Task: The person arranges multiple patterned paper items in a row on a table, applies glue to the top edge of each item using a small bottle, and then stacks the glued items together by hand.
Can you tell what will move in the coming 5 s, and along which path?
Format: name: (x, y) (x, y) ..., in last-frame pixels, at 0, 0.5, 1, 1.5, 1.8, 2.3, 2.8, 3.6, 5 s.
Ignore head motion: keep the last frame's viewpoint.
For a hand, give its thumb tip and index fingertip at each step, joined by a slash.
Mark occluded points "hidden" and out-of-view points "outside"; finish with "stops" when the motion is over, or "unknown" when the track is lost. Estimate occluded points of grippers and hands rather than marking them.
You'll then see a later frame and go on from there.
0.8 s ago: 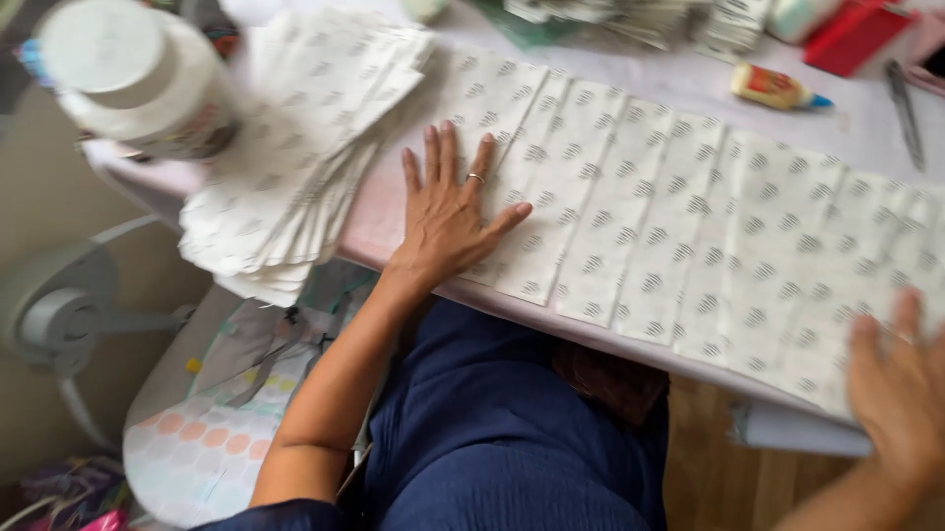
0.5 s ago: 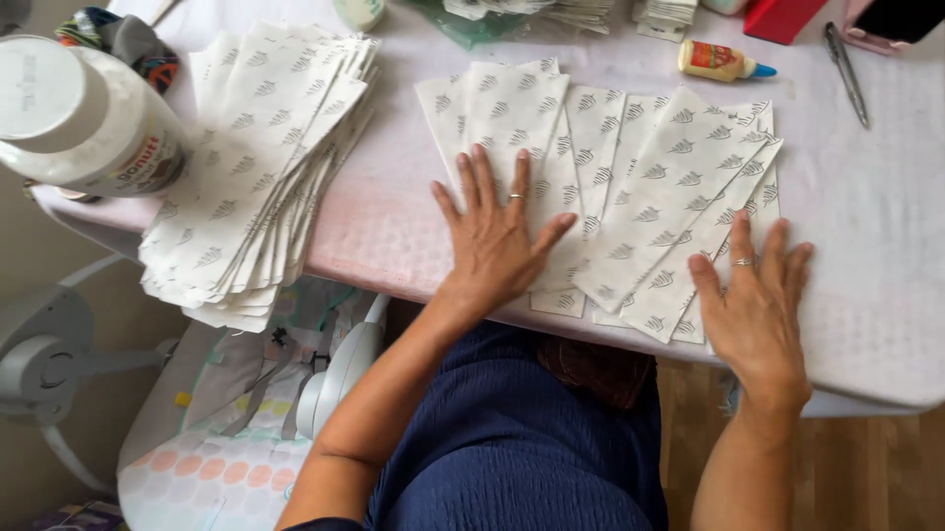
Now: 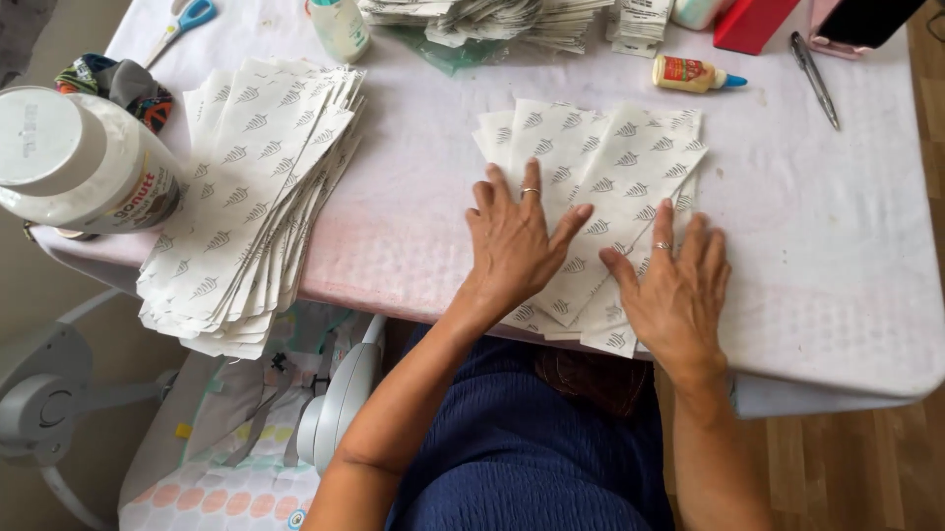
bunch of white leaf-patterned paper bags: (594, 214) (587, 228) (591, 224) (558, 196) (554, 199) (597, 225) (620, 246) (643, 267) (644, 281)
left hand: (592, 205)/(529, 162) (581, 204)/(531, 189) (580, 227)/(533, 209) (584, 200)/(558, 186) (572, 217)/(547, 166) (618, 244)/(576, 183) (538, 268)/(496, 189) (562, 262)/(547, 201) (561, 263)/(541, 202)
right hand: (603, 250)/(669, 206) (619, 241)/(678, 190) (591, 256)/(630, 215) (662, 234)/(684, 214) (688, 208)/(672, 201) (650, 284)/(731, 213) (753, 271)/(764, 263) (827, 293)/(834, 294) (787, 318)/(852, 305)

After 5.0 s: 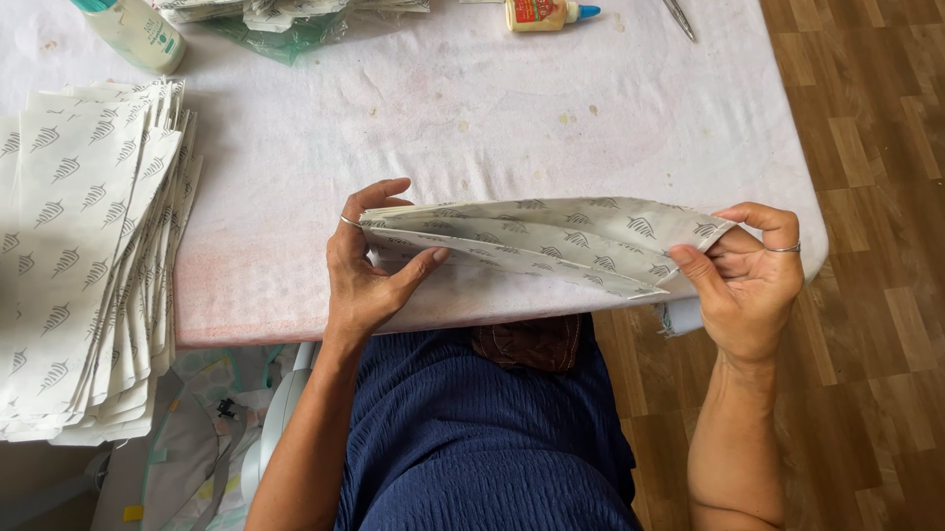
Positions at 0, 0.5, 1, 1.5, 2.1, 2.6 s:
bunch of white leaf-patterned paper bags: (532, 243) (522, 243) (515, 241) stops
right hand: (675, 245)/(727, 219) (689, 235)/(698, 227) (706, 258)/(699, 200) (685, 205)/(699, 212) (651, 237)/(669, 204) (654, 230)/(664, 215)

